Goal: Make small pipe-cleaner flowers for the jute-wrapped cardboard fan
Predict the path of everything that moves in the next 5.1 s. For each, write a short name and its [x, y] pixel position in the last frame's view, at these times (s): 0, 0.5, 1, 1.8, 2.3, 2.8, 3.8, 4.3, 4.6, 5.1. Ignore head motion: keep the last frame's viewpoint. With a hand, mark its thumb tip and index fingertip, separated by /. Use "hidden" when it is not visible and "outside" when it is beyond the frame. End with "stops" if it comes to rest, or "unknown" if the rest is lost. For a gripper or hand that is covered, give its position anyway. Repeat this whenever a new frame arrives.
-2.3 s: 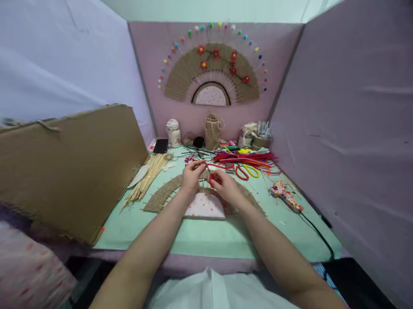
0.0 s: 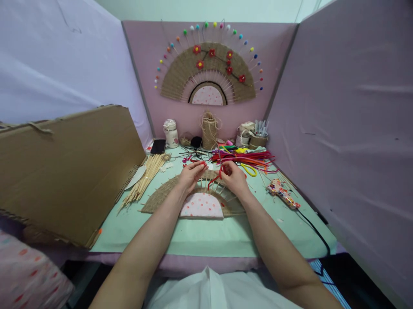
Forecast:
small red pipe-cleaner flower: [204, 165] [204, 165] [204, 165] [212, 169] [215, 173] stops
red-handled scissors: [223, 170] [242, 172] [242, 173] [246, 178] stops
left hand: [205, 165]/[204, 163] [205, 166]/[202, 162] [207, 168]/[204, 160] [210, 173]/[212, 164] [211, 175]/[214, 162] [216, 174]/[216, 171] [219, 176]/[218, 173] [215, 174]/[213, 172] stops
right hand: [217, 170]/[221, 167] [248, 183]/[250, 179] [250, 182]/[248, 180] [221, 167]/[218, 169] [216, 173]/[218, 173] [215, 176]/[213, 175] [216, 174]/[215, 176] [217, 173]/[215, 173] stops

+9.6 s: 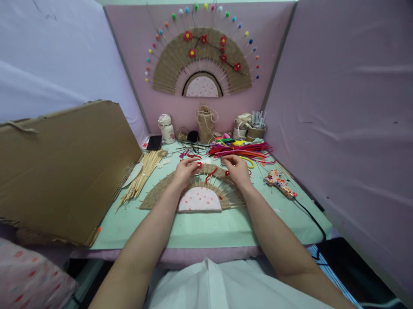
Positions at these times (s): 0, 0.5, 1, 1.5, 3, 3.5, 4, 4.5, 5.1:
small red pipe-cleaner flower: [199, 165] [204, 168] [198, 164] [185, 159] [207, 169] [207, 168] [207, 167] [203, 164] [209, 167]
small red pipe-cleaner flower: [227, 173] hidden hidden hidden [219, 171] [211, 168] [210, 169] [211, 165] hidden
short red pipe-cleaner piece: [211, 174] [211, 174] [211, 173] [210, 166] hidden hidden hidden hidden hidden
left hand: [201, 163]/[198, 159] [204, 167]/[203, 161] [199, 164]/[198, 159] [186, 159]/[184, 155] [206, 168]/[208, 161] [206, 167]/[207, 158] [205, 168]/[212, 154] [204, 163]/[207, 157] [209, 168]/[209, 165]
right hand: [225, 160]/[221, 160] [213, 169]/[210, 167] [220, 167]/[215, 167] [218, 166]/[217, 167] [219, 167]/[216, 168] [212, 166]/[211, 167] [213, 166]/[213, 170] [213, 163]/[213, 166] [211, 163]/[210, 165]

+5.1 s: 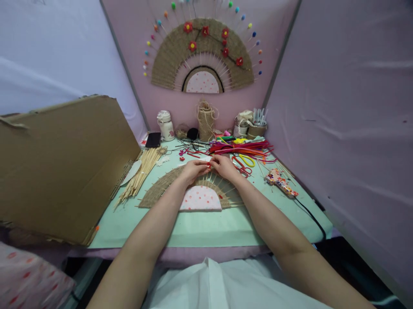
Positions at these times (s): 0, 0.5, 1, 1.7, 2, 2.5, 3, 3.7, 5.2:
left hand: [209, 166]/[209, 163] [210, 164]/[209, 162] [207, 165]/[208, 153] [210, 165]/[210, 161] [211, 168]/[211, 160] [207, 160]/[206, 153] [206, 163]/[208, 157] [210, 165]/[209, 156] [207, 161]/[205, 150]

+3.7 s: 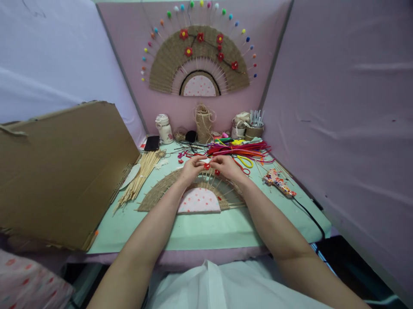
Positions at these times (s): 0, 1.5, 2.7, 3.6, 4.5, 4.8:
right hand: [211, 163]/[210, 165] [209, 164]/[207, 159] [211, 161]/[208, 157] [212, 161]/[210, 165] stops

